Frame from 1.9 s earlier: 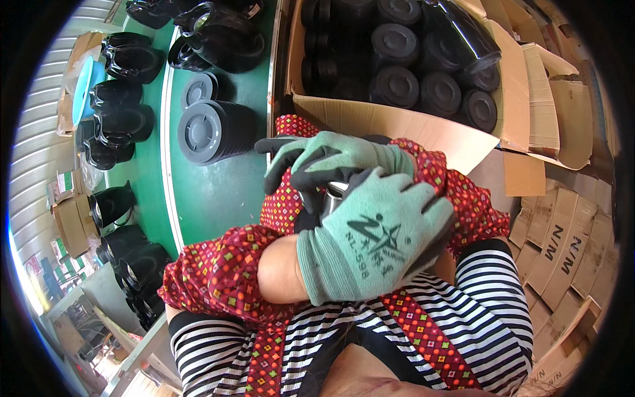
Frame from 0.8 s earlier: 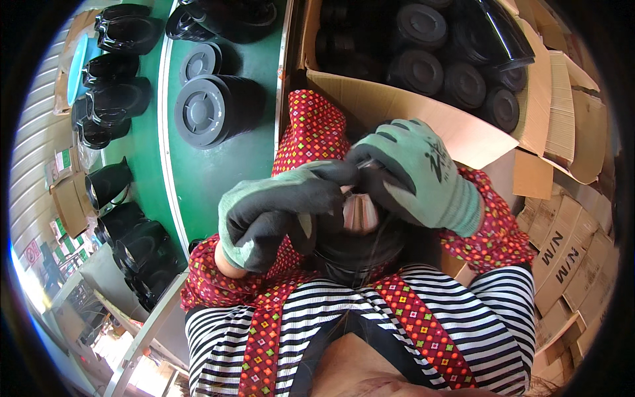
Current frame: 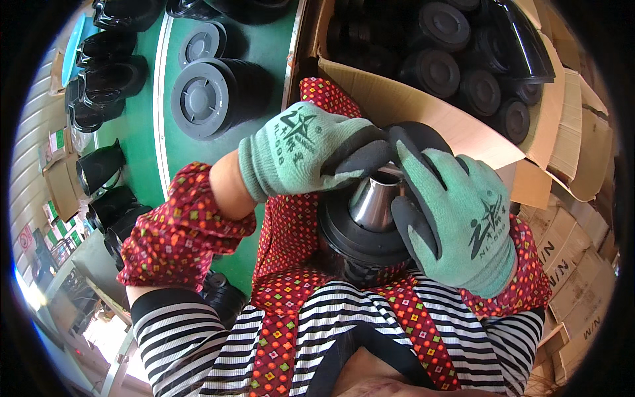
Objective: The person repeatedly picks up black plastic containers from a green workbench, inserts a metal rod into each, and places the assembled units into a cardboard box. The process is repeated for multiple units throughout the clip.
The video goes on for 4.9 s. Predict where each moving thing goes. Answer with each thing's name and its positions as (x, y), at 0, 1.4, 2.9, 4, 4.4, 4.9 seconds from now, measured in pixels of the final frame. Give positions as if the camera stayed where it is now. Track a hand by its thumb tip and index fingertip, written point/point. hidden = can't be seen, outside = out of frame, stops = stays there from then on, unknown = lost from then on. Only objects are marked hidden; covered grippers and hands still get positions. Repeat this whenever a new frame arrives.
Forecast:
metal T-handle wrench: (378, 194) (370, 191) (230, 170) (218, 181) (222, 172) (222, 173)
black thermos jug: (363, 243) hidden (370, 206) (100, 147) (96, 139) (96, 139)
left hand: (349, 173)/(379, 130) (470, 244)/(466, 205) (271, 165)/(242, 134) (108, 144)/(114, 143) (105, 142)/(89, 159) (120, 162)/(106, 169)
right hand: (408, 214)/(405, 142) (317, 186)/(309, 183) (439, 131)/(415, 132) (259, 190)/(246, 176) (266, 194)/(252, 184) (263, 195)/(248, 181)

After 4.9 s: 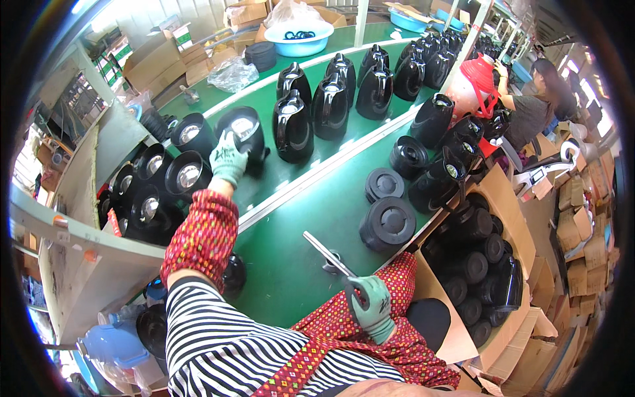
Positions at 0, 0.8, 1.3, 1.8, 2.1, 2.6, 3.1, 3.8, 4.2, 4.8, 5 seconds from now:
black thermos jug: (241, 137) (376, 320) (320, 301) (327, 298) (357, 320) (395, 348) (412, 384) outside outside outside (400, 388)
round black base cap: (393, 220) (393, 220) (388, 219) (384, 274) (412, 333) (437, 348) (450, 381) outside outside outside outside
left hand: (247, 149)/(233, 132) (319, 296)/(326, 265) (325, 301)/(346, 282) (323, 296)/(343, 280) (340, 310)/(357, 296) (356, 329)/(361, 304) (368, 361)/(389, 341) (385, 376)/(402, 346) (384, 359)/(404, 343) (385, 358)/(406, 336) (378, 333)/(396, 322)
right hand: (348, 293)/(351, 278) (420, 328)/(399, 305) (366, 242)/(386, 201) (375, 298)/(400, 242) (398, 356)/(424, 297) (450, 326)/(424, 304) (473, 357)/(449, 331) outside/(470, 380) outside/(474, 382) outside outside/(461, 383)

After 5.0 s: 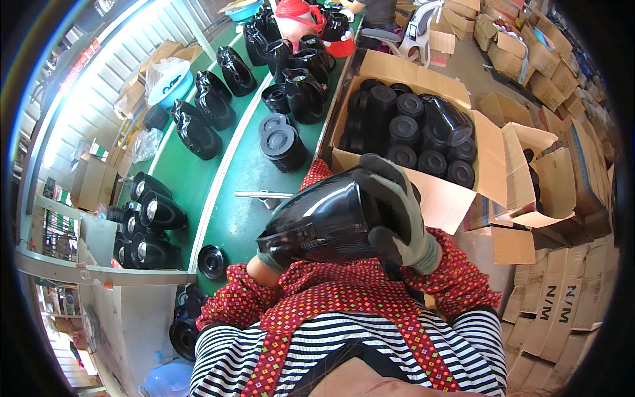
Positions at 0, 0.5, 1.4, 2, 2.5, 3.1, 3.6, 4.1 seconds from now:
metal T-handle wrench: (268, 198) (268, 198) (271, 201) (347, 174) (354, 171) (360, 164) (353, 178) (347, 168)
black thermos jug: (322, 220) (353, 216) (344, 201) (353, 156) (353, 156) (353, 156) (353, 156) (345, 167)
round black base cap: (382, 210) (389, 192) (343, 192) (344, 162) (344, 162) (344, 162) (344, 162) (346, 170)
left hand: (311, 209)/(331, 198) (331, 232)/(339, 214) (253, 214)/(264, 193) (341, 165)/(359, 144) (415, 201)/(408, 187) (352, 158)/(359, 138) (337, 186)/(353, 168) (325, 175)/(328, 161)
right hand: (369, 234)/(365, 174) (376, 176)/(373, 167) (346, 193)/(344, 190) (349, 167)/(343, 157) (339, 171)/(325, 165) (363, 194)/(358, 169) (363, 186)/(361, 158) (371, 194)/(363, 151)

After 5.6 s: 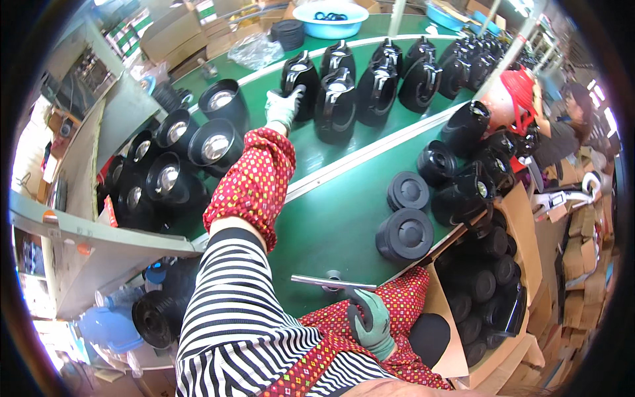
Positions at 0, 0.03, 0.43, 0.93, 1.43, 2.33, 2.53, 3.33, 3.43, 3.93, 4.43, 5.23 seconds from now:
black thermos jug: (216, 146) (216, 146) (217, 152) (327, 253) (365, 332) (333, 306) (358, 334) (398, 378) (393, 377) (393, 373) (396, 381) (405, 364)
round black base cap: (410, 233) (410, 233) (410, 233) (410, 233) (410, 233) (397, 303) (410, 342) (430, 378) (427, 368) (419, 374) (423, 391) (446, 384)
left hand: (298, 90)/(280, 93) (299, 94)/(277, 93) (228, 166)/(206, 151) (302, 289)/(299, 276) (326, 321)/(346, 273) (327, 300)/(350, 287) (343, 320)/(368, 302) (370, 356)/(380, 283) (366, 362)/(394, 307) (372, 353)/(398, 305) (364, 349)/(388, 317) (367, 323)/(382, 312)
right hand: (348, 310)/(352, 292) (349, 310)/(352, 292) (347, 306)/(349, 288) (366, 279)/(379, 244) (410, 344)/(392, 332) (386, 329)/(422, 274) (389, 372)/(431, 314) (439, 387)/(450, 335) (456, 352)/(425, 321) (439, 361)/(429, 330) outside/(455, 352) (446, 394)/(469, 363)

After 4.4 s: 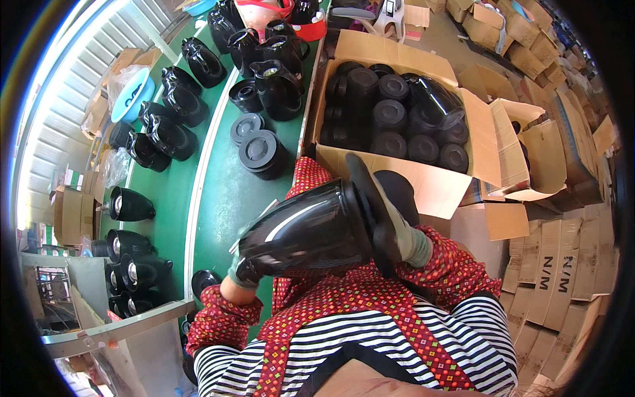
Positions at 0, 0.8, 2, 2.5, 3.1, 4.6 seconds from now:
metal T-handle wrench: (253, 227) (253, 227) (342, 180) (344, 184) (346, 178) (255, 226)
black thermos jug: (303, 231) (318, 216) (346, 185) (346, 185) (346, 185) (331, 180)
round black base cap: (357, 220) (370, 194) (342, 179) (342, 179) hidden (334, 118)
left hand: (293, 239)/(290, 202) (303, 225)/(313, 208) (323, 214)/(333, 160) (410, 211)/(404, 185) (339, 174)/(344, 151) (277, 250)/(247, 217)
right hand: (368, 210)/(339, 166) (368, 200)/(353, 157) (332, 176)/(320, 162) (340, 184)/(322, 176) (354, 205)/(344, 173) (369, 132)/(359, 126)

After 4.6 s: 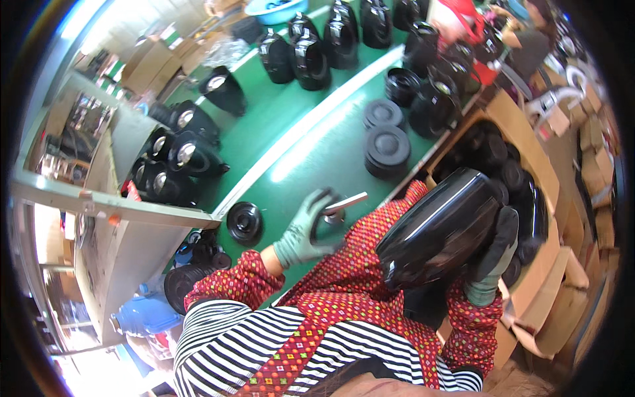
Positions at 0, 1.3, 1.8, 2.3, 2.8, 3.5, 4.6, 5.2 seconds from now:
black thermos jug: (437, 230) (287, 80) stops
black thermos jug: (222, 89) (222, 95) (306, 158) (362, 223) (313, 219) (364, 228) (409, 240) (407, 251)
round black base cap: (388, 146) (388, 146) (388, 146) (388, 146) (382, 144) (419, 229) (468, 261) (450, 280)
left hand: (337, 244)/(333, 198) (230, 101)/(213, 94) (286, 203)/(286, 180) (326, 231)/(335, 182) (309, 222)/(317, 199) (356, 235)/(362, 207) (379, 238)/(393, 197) (386, 233)/(404, 209)
right hand: (492, 218)/(485, 203) (350, 224)/(350, 203) (332, 160)/(344, 140) (420, 218)/(397, 216) (367, 163)/(378, 126) (412, 266)/(430, 195) (478, 257)/(458, 206) (468, 243)/(440, 217)

